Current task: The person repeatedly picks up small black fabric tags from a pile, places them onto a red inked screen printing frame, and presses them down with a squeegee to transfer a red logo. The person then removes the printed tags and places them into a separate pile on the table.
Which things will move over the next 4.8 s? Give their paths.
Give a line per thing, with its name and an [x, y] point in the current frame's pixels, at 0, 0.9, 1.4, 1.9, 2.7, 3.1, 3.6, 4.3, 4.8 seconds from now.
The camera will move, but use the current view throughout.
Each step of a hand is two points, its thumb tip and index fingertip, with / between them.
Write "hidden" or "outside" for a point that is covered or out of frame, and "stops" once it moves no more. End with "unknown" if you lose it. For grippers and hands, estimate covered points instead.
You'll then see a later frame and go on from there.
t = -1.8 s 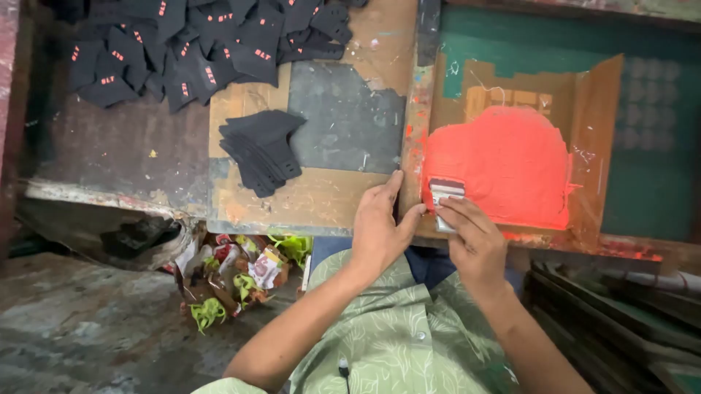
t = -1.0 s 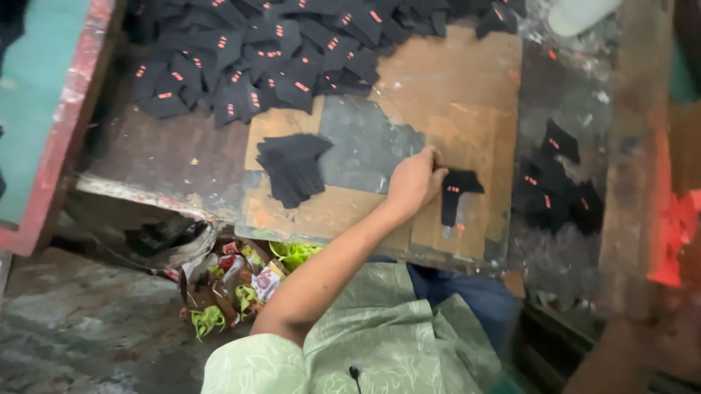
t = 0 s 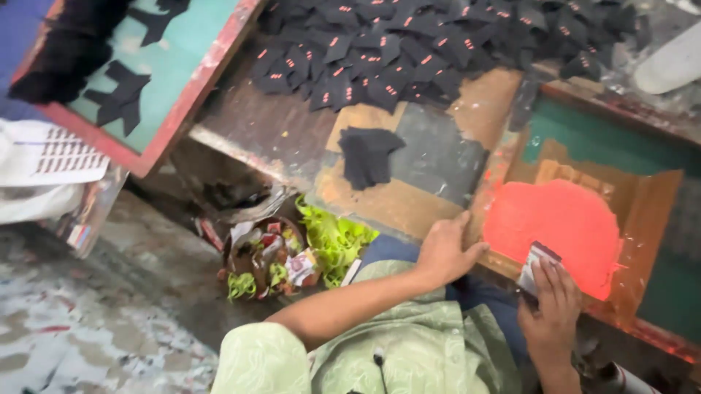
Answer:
wooden screen printing frame with red ink: [597, 213] [566, 215] stops
stack of black fabric tags: [368, 155] [363, 156] [362, 151] [356, 179] [338, 159] [339, 166] [349, 174] [377, 178] [368, 160]
bunch of black fabric tags: hidden hidden hidden hidden outside outside [270, 54] [351, 160] [364, 142]
left hand: [485, 246]/[464, 212] [347, 175]/[334, 142] [347, 171]/[339, 143] [184, 6]/[180, 39] outside outside [267, 77]/[245, 20] [371, 166]/[363, 138] [356, 170]/[375, 115]
right hand: [529, 298]/[538, 269] [374, 171]/[387, 140] [358, 155]/[369, 138] [368, 175]/[372, 165] [343, 160]/[355, 155] [344, 168]/[355, 161] [354, 171]/[363, 158] [371, 170]/[390, 158] [363, 169]/[386, 133]

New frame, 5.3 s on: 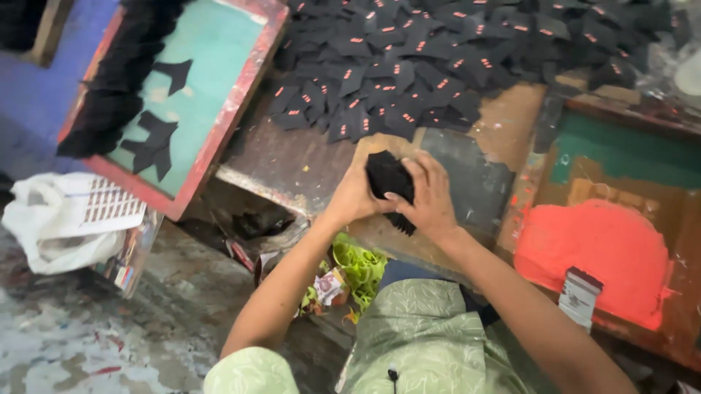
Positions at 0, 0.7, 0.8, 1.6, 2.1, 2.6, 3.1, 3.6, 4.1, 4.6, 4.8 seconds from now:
small bunch of black fabric tags: [151, 143] [151, 143] [151, 143] [164, 133] [162, 132] [166, 140] [169, 147] [175, 127] [414, 252] [451, 273] [462, 261]
left hand: [397, 201]/[378, 149] [399, 200]/[350, 150] [399, 200]/[346, 154] [177, 141]/[136, 124] [171, 138]/[165, 117] [137, 124]/[134, 124] [176, 167]/[156, 149] [180, 139]/[171, 130] [413, 248]/[407, 227] [438, 288]/[440, 238] [433, 260]/[438, 238]
right hand: [389, 195]/[406, 161] [398, 208]/[418, 162] [399, 212]/[423, 162] [458, 249]/[474, 213] [442, 244]/[452, 211] [456, 248]/[464, 217] [443, 254]/[448, 224] [396, 253]/[394, 225] [412, 279]/[413, 224] [439, 281]/[443, 239] [432, 266]/[439, 233]

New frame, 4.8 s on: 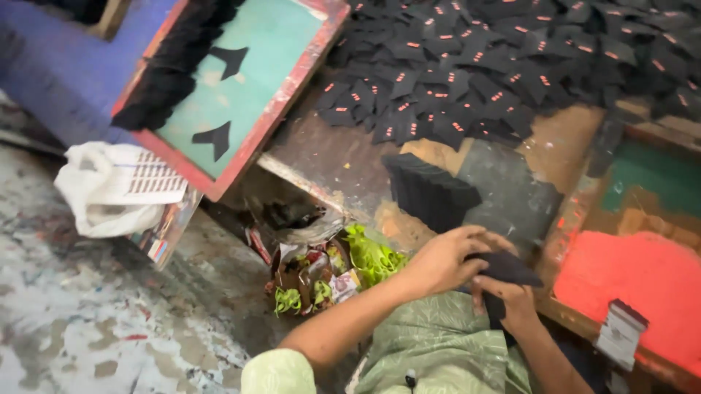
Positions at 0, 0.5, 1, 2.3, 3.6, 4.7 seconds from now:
red-edged green screen frame: [230, 74] [230, 74] [230, 74] [230, 74] [230, 74] [233, 105]
small bunch of black fabric tags: [504, 271] [481, 219] hidden hidden hidden hidden
black fabric tag: [230, 60] [230, 60] [230, 60] [230, 60] [504, 255] hidden
left hand: [481, 265]/[489, 245] [477, 204]/[473, 200] [256, 125]/[235, 122] [213, 105]/[209, 100] [496, 272]/[513, 252] [266, 182]/[247, 179]
right hand: [474, 272]/[483, 242] [464, 230]/[491, 192] [464, 228]/[494, 183] [538, 289]/[563, 256] [509, 290]/[527, 235] [491, 242]/[457, 226]

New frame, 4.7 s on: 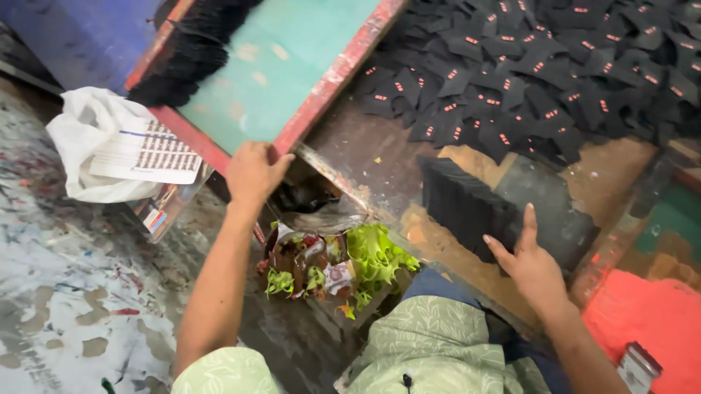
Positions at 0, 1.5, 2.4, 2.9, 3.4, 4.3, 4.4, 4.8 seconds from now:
red-edged green screen frame: [263, 60] [283, 63] stops
bunch of black fabric tags: hidden [212, 79] hidden hidden hidden [530, 367] [531, 368] [544, 380]
left hand: [291, 157]/[269, 150] [209, 62]/[184, 70] unknown
right hand: [518, 256]/[486, 235] [551, 340]/[599, 314] [543, 332]/[581, 308] [542, 334]/[575, 312] [572, 349]/[601, 324] [535, 372]/[551, 341] [535, 376]/[550, 341] [519, 387]/[528, 352]

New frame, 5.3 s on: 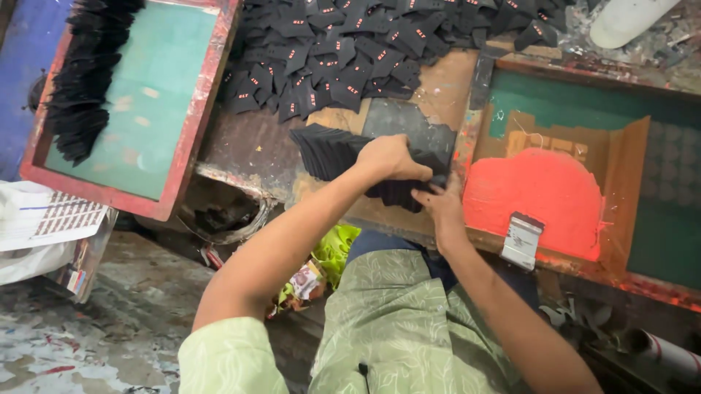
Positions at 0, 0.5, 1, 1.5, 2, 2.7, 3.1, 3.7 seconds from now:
wooden screen printing frame with red ink: [586, 175] [586, 175] [586, 175] [586, 175] [586, 175] [586, 175] [586, 175] [604, 170]
stack of black fabric tags: [334, 155] [334, 155] [334, 155] [334, 155] [346, 160] [351, 154] [333, 142] [335, 134]
bunch of black fabric tags: [414, 184] [405, 172] [402, 171] [392, 172] [390, 169] [392, 155] [395, 148] [399, 137]
left hand: [428, 176]/[405, 150] [388, 182]/[391, 139] [368, 168]/[390, 135] [360, 167]/[392, 125] [317, 160]/[287, 105] [323, 143]/[284, 112] [423, 148]/[406, 114] [411, 149]/[393, 106]
right hand: [417, 195]/[435, 165] [405, 188]/[428, 139] [407, 185]/[426, 140] [400, 186]/[411, 135] [399, 189]/[403, 139] [397, 179]/[415, 121] [394, 180]/[410, 148] [517, 255]/[526, 223]

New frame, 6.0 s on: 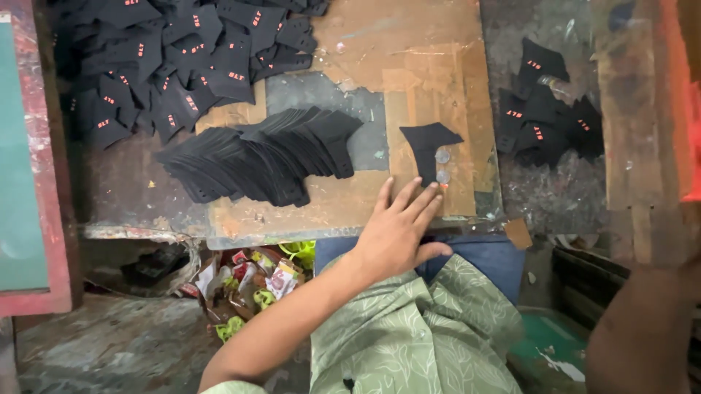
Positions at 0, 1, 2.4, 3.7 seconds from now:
wooden screen printing frame with red ink: hidden [546, 113] [655, 101] hidden
black fabric tag: hidden [339, 140] hidden [433, 135]
left hand: [449, 248]/[436, 186] [400, 213]/[378, 179] outside [455, 228]/[438, 171]

